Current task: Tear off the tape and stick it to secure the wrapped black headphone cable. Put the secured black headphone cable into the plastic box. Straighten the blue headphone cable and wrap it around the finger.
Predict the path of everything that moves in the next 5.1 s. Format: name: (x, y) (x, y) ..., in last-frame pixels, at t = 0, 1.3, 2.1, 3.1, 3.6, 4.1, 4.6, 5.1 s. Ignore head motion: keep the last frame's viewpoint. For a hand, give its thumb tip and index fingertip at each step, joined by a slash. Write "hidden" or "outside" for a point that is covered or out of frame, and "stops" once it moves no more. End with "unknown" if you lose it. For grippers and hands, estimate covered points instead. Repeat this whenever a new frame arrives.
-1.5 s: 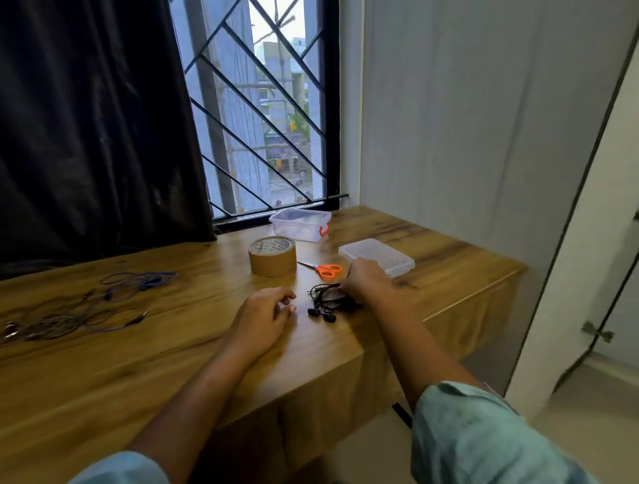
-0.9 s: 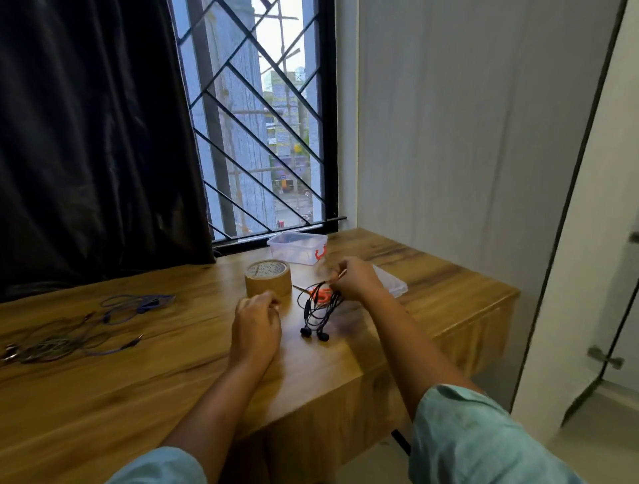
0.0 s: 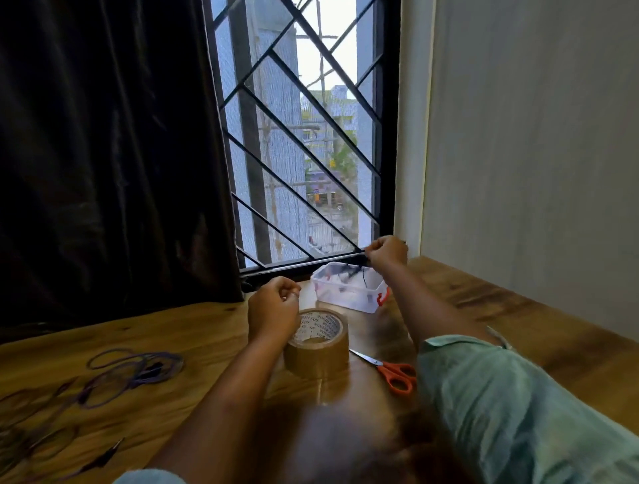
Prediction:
black wired earphones: (357, 274) (395, 314) stops
blue wired earphones: (132, 372) (132, 372) (162, 374) (212, 364) (190, 339) (227, 341) (201, 356) (182, 369)
left hand: (294, 287)/(299, 287) (188, 371)/(197, 374) (113, 393)/(110, 364) (174, 355)/(183, 350) (125, 329)/(140, 341) (191, 342)/(169, 325) (164, 350)/(154, 334) (153, 342)/(164, 344)
right hand: (372, 254)/(366, 255) (214, 339)/(214, 337) (185, 363)/(200, 382) (216, 323)/(199, 304) (223, 337)/(206, 316) (250, 326)/(239, 330) (222, 340)/(209, 309) (174, 388)/(165, 371)

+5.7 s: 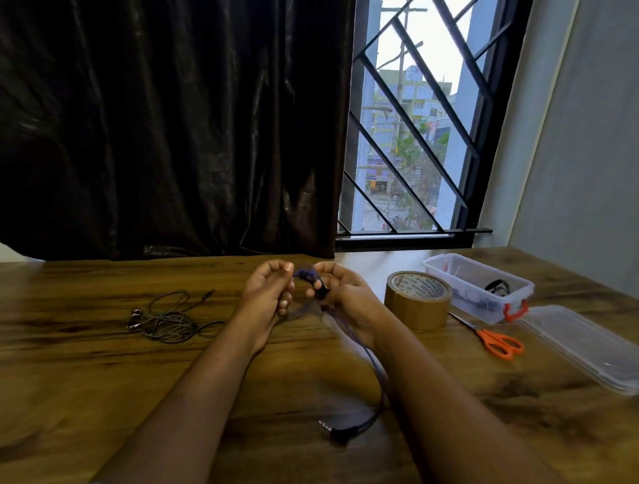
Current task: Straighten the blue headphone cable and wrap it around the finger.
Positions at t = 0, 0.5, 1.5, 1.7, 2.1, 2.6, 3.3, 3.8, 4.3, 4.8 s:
blue wired earphones: (309, 285) (316, 292) (321, 296) (310, 291) (335, 283) (317, 276) (303, 268) (308, 279) (306, 286) (310, 274)
left hand: (290, 265)/(293, 270) (291, 266)/(299, 281) (287, 266)/(303, 257) (296, 268)/(302, 244) (304, 273)/(311, 271) (261, 279)/(263, 259) (246, 249)/(223, 244) (227, 279)/(190, 225) (277, 277)/(264, 274) (283, 275)/(294, 282)
right hand: (321, 304)/(309, 275) (322, 298)/(313, 277) (323, 271)/(342, 277) (306, 308)/(309, 287) (332, 304)/(338, 249) (334, 268)/(342, 230) (344, 278)/(326, 239) (353, 285)/(357, 220) (350, 274)/(328, 249) (354, 280)/(334, 282)

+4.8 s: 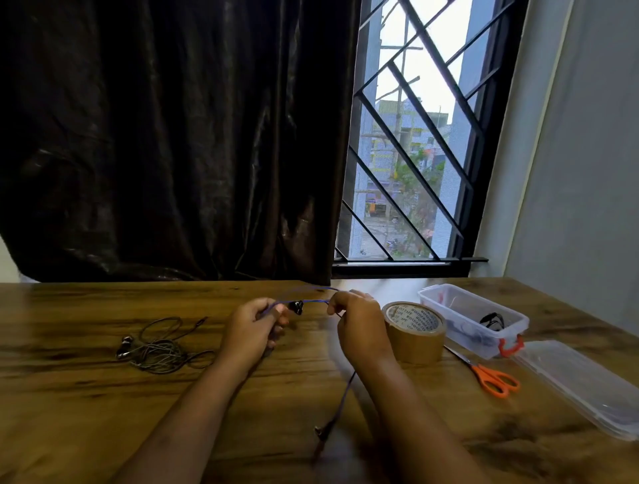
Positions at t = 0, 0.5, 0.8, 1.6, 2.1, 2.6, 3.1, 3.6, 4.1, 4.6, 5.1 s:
blue wired earphones: (305, 304) (283, 305) (302, 294) (312, 316) (312, 320) (317, 320) (314, 318) (314, 337) (323, 323) (313, 312) (315, 319)
left hand: (278, 304)/(288, 312) (238, 285)/(250, 283) (250, 273)/(254, 295) (266, 309)/(275, 304) (248, 306)/(252, 299) (303, 311)/(285, 272) (276, 295)/(280, 277) (267, 288)/(255, 288) (318, 306)/(313, 315) (305, 307)/(306, 312) (301, 317)/(315, 309)
right hand: (348, 311)/(329, 312) (325, 320)/(314, 326) (341, 293)/(331, 275) (357, 278)/(352, 298) (354, 272)/(366, 235) (324, 281)/(319, 295) (302, 305)/(293, 296) (329, 291)/(317, 293) (349, 281)/(348, 276) (362, 280)/(354, 261) (322, 318)/(317, 307)

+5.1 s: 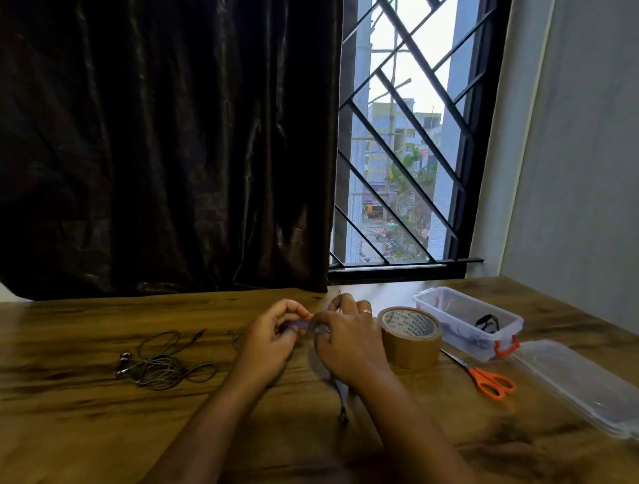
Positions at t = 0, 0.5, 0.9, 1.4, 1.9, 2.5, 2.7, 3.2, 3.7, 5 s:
blue wired earphones: (312, 327) (281, 374) (266, 381) (300, 362) (316, 348) (285, 358) (318, 361) (321, 342) (292, 336) (311, 340)
left hand: (298, 326)/(310, 318) (209, 292)/(230, 295) (249, 314)/(256, 323) (303, 312)/(315, 312) (279, 309)/(286, 313) (272, 310)/(251, 265) (304, 321)/(314, 292) (308, 296)/(329, 279) (285, 303)/(277, 265) (301, 312)/(308, 274)
right hand: (318, 327)/(313, 315) (341, 335)/(338, 316) (328, 328)/(304, 314) (319, 307)/(307, 312) (364, 294)/(356, 294) (284, 349)/(283, 354) (308, 313)/(306, 314) (333, 297)/(331, 304) (299, 335)/(301, 344) (299, 336)/(301, 342)

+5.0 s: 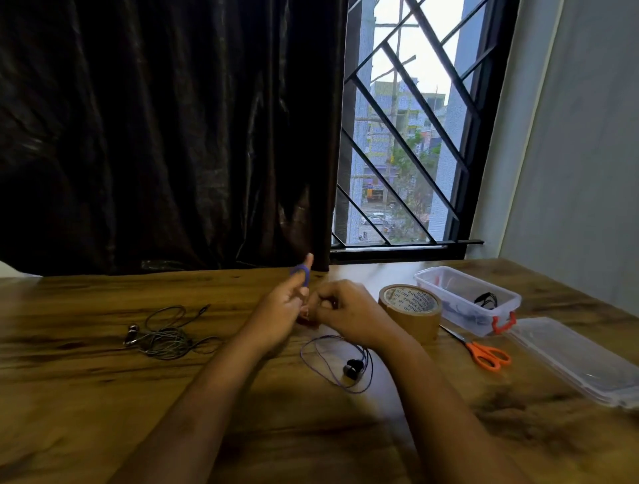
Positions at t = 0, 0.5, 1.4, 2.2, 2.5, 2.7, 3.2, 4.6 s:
blue wired earphones: (315, 314) (313, 314) (281, 287) (294, 284) (283, 288) (270, 285) (292, 299) (314, 298)
left hand: (304, 287)/(312, 251) (314, 281)/(342, 285) (284, 280)/(287, 252) (294, 263)/(310, 242) (275, 259)/(272, 233) (265, 258)/(262, 233) (296, 274)/(306, 257) (296, 267)/(318, 289)
right hand: (303, 310)/(304, 316) (326, 269)/(325, 273) (294, 301)/(293, 314) (311, 294)/(306, 303) (294, 315)/(287, 321) (293, 304)/(286, 306) (300, 289)/(293, 275) (328, 276)/(326, 276)

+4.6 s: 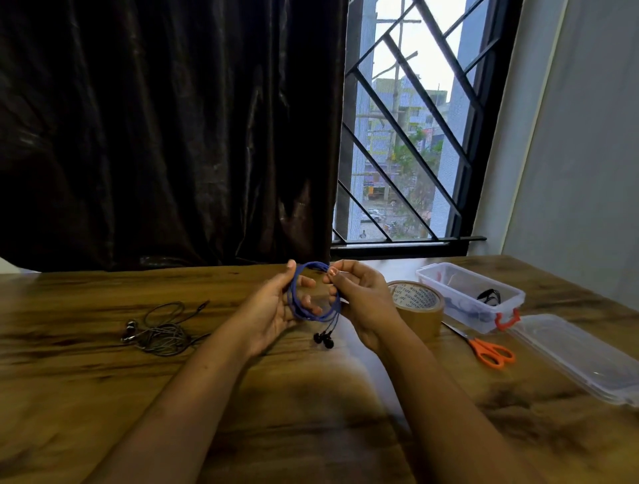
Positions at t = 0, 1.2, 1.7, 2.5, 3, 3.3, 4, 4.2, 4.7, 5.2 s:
blue wired earphones: (315, 293) (321, 330) (322, 340) (329, 337) (326, 340) (327, 341) (319, 329) (323, 324) (315, 311) (302, 293)
left hand: (296, 262)/(318, 284) (309, 311)/(312, 314) (318, 321)/(311, 319) (313, 311)/(312, 322) (327, 320)/(331, 315) (318, 321)/(314, 326) (309, 307)/(317, 318) (323, 300)/(330, 308) (321, 281)/(330, 290) (323, 303)/(303, 260)
right hand: (328, 271)/(326, 271) (331, 309)/(327, 311) (333, 317)/(325, 321) (321, 328)/(325, 311) (323, 311)/(322, 312) (324, 321)/(320, 323) (329, 327)/(325, 307) (325, 322)/(328, 300) (334, 299)/(328, 295) (392, 304)/(386, 304)

